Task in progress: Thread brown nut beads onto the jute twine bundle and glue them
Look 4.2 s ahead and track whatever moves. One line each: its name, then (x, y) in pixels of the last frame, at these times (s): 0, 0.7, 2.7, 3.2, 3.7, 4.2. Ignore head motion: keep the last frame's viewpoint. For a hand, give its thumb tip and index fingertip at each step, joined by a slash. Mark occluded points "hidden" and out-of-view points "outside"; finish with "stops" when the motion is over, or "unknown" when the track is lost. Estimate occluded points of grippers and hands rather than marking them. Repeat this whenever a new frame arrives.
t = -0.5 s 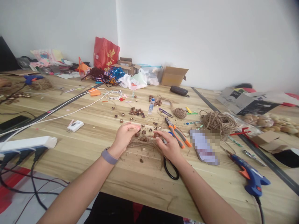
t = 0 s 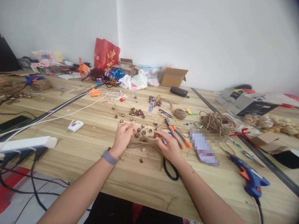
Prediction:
brown nut bead: (138, 128) (132, 130) hidden hidden (151, 138) (150, 139)
right hand: (157, 138)/(153, 134) (157, 138)/(152, 135) (156, 138)/(152, 135) (156, 138)/(152, 133) (152, 141)/(147, 132) (152, 142)/(148, 132)

